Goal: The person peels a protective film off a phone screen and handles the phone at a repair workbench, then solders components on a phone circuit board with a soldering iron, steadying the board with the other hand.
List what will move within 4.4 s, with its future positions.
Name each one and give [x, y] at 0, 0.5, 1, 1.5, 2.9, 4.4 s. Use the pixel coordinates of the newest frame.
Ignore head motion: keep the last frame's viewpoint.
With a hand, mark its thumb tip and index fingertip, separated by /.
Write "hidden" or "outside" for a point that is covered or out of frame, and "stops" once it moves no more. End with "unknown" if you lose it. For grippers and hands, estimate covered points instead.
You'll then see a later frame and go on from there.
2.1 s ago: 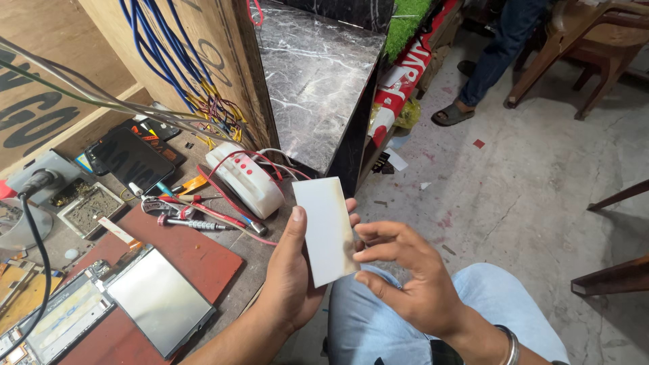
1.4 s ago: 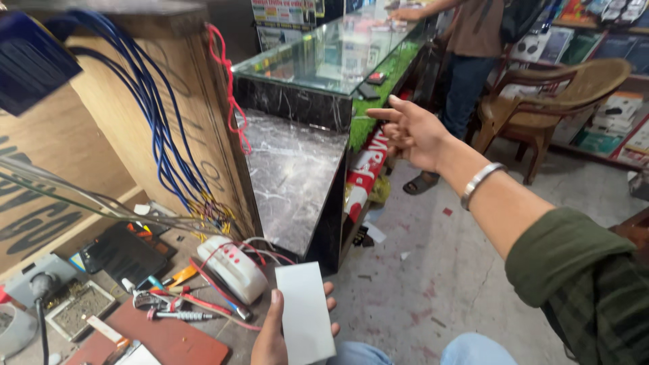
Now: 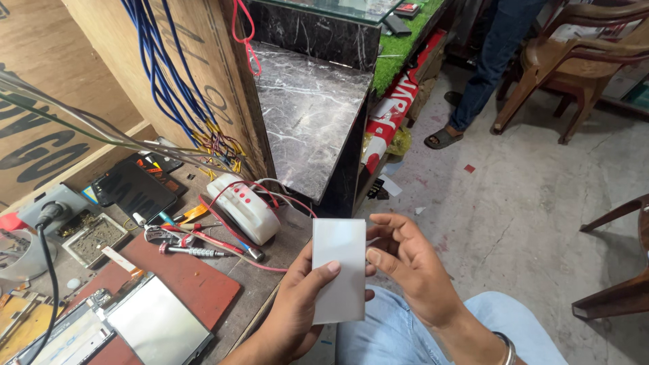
white backlight sheet stack: [339, 270] [332, 263] [329, 261] [325, 260] [310, 248] [309, 251]
translucent screen film: hidden [344, 262] [351, 260] [353, 256] [353, 249] [345, 248]
left hand: [335, 262]/[346, 231] [339, 258]/[337, 239] [327, 256]/[328, 232] [319, 257]/[326, 229] [324, 254]/[303, 219] [330, 259]/[308, 217]
right hand: [374, 252]/[370, 220] [361, 255]/[364, 235] [364, 248]/[364, 232] [372, 243]/[372, 224] [367, 249]/[368, 229] [362, 251]/[362, 231]

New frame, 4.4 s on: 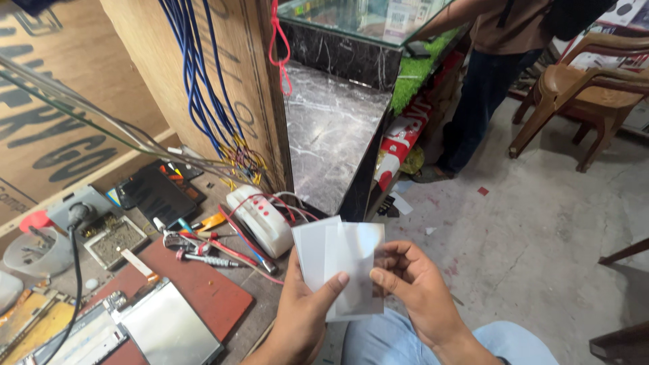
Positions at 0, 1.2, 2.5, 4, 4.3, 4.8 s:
translucent screen film: [360, 268] [367, 269] [365, 275] [378, 267] [376, 273] [376, 277]
left hand: [346, 277]/[326, 234] [336, 267]/[320, 234] [340, 267]/[323, 240] [342, 275]/[324, 239] [351, 281]/[327, 243] [345, 279]/[325, 241]
right hand: [377, 272]/[378, 251] [377, 272]/[375, 250] [377, 274]/[367, 259] [384, 265]/[371, 246] stops

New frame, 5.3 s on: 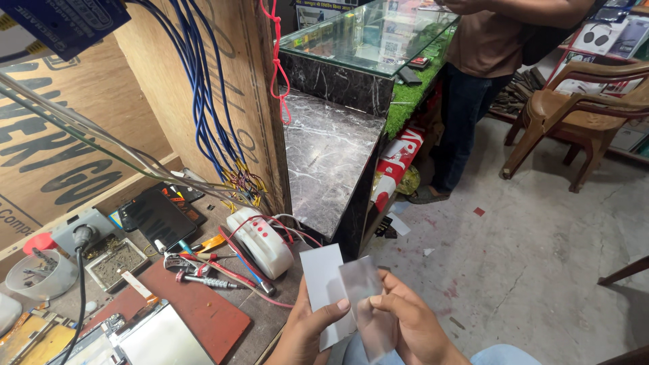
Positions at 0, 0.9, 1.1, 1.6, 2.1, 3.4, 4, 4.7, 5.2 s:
white backlight sheet stack: [327, 293] [313, 276] [314, 276] [316, 278] [315, 278] [310, 275] [324, 283] [325, 286] [328, 290]
translucent screen film: [368, 308] [357, 297] [353, 295] [355, 304] [360, 300] [352, 294] [362, 310] [387, 263] [387, 263]
left hand: [343, 306]/[331, 263] [353, 311]/[332, 259] [359, 318]/[335, 257] [366, 327]/[342, 259] [364, 325]/[340, 256] [331, 302]/[342, 253] [337, 314]/[353, 262] [311, 289]/[338, 256] [308, 275]/[340, 261]
right hand: [377, 297]/[361, 273] [382, 284]/[357, 274] [382, 284]/[356, 285] [376, 291]/[350, 291] [377, 292]/[350, 286] [400, 277]/[370, 278] [388, 310]/[375, 290] [406, 280]/[395, 265] [404, 281]/[396, 266]

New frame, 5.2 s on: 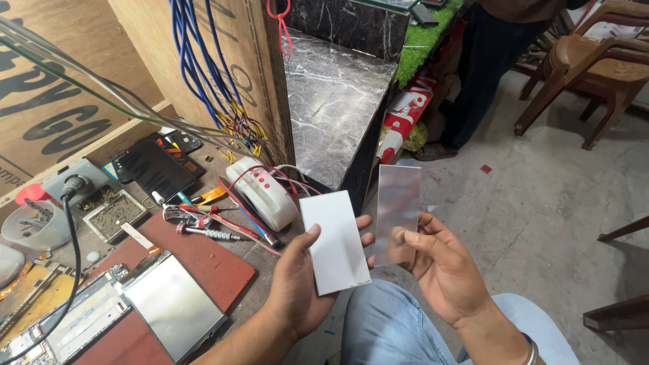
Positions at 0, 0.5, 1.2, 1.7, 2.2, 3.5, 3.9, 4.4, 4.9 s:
white backlight sheet stack: [335, 242] [334, 245] [359, 297] [366, 278] [363, 276] [318, 238] [318, 239] [324, 240] [324, 242]
translucent screen film: [398, 215] [390, 215] [291, 243] [215, 253] [220, 254] stops
left hand: [314, 226]/[347, 212] [300, 219]/[345, 215] [368, 288]/[364, 260] [374, 286]/[381, 283] [366, 291]/[373, 277] [305, 225]/[315, 198] [307, 224]/[316, 200] [315, 226]/[323, 201] [313, 223]/[324, 207]
right hand: [416, 234]/[407, 218] [405, 238]/[395, 220] [310, 254]/[298, 222] [218, 263]/[209, 220] [226, 270]/[225, 229] [360, 297]/[351, 261] [356, 287]/[348, 262] [356, 285]/[358, 266] [359, 290]/[361, 266]

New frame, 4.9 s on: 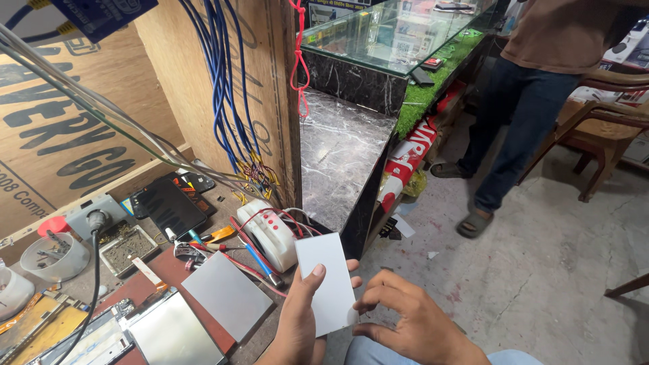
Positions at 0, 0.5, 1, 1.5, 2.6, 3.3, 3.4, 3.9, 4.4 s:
white backlight sheet stack: [328, 284] [327, 283] [328, 284] [327, 283] [334, 269] [350, 352] [349, 352] [347, 353] [343, 354]
left hand: [318, 265]/[329, 249] [316, 265]/[329, 249] [316, 262]/[327, 248] [316, 262]/[327, 247] [344, 313]/[356, 287] [352, 308]/[364, 307] [354, 308]/[366, 307] [353, 307]/[363, 308] [351, 302]/[367, 310]
right hand: [360, 335]/[363, 309] [362, 326]/[368, 306] [364, 317]/[370, 298] [363, 314]/[368, 293] [277, 339]/[274, 315] [264, 336]/[262, 315] [266, 334]/[261, 310] [266, 328]/[259, 301] [266, 307]/[262, 298]

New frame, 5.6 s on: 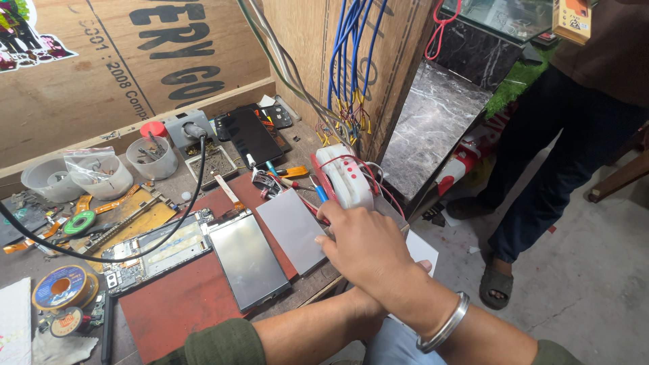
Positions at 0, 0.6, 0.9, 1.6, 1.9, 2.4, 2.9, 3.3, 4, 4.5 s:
white backlight sheet stack: [416, 264] [416, 262] [416, 262] [419, 261] [412, 261] [412, 242] stops
translucent screen film: [294, 230] [291, 230] [291, 228] [285, 213] [445, 210] [475, 233] [433, 241] [420, 242] [413, 245] [410, 244]
left hand: [425, 269]/[427, 279] [424, 264]/[423, 281] [425, 261]/[425, 279] [417, 251]/[433, 269] [395, 227]/[435, 236] [381, 212]/[428, 215] [380, 220]/[412, 219] [380, 221]/[413, 222] [383, 219]/[431, 225] [381, 211]/[433, 223]
right hand: [319, 241]/[326, 220] [300, 243]/[311, 202] [301, 237]/[308, 191] [302, 214]/[306, 169] [480, 228]/[504, 186] [506, 246]/[512, 226] [463, 256]/[456, 237] [449, 256]/[442, 243] [437, 260]/[434, 246] [427, 259]/[431, 243]

